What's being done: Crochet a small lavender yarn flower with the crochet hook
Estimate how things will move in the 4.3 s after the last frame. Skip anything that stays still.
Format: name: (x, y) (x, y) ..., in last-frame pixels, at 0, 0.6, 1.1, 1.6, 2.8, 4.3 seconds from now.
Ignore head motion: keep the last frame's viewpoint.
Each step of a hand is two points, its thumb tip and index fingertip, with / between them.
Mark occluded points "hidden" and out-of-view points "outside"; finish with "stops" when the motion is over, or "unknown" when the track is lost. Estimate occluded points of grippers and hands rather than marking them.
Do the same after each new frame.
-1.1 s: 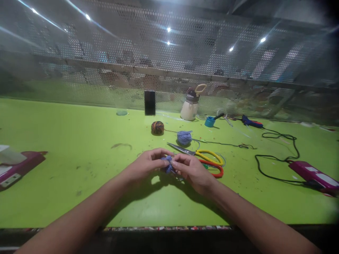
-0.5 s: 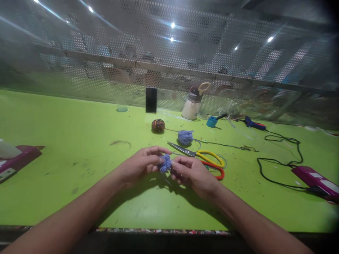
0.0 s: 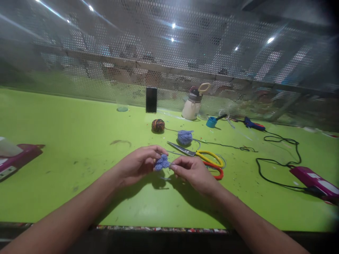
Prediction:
small lavender crocheted flower: (162, 163) (163, 161) (164, 161) (167, 160) (169, 161) (166, 161)
left hand: (163, 158)/(167, 155) (161, 165)/(170, 154) (162, 165)/(172, 154) (169, 168)/(173, 151) (173, 165)/(175, 158) (166, 161)/(170, 154)
right hand: (168, 168)/(172, 173) (168, 169)/(167, 169) (170, 163)/(173, 171) (173, 158)/(172, 161) (173, 160)/(176, 164) (171, 167)/(172, 166)

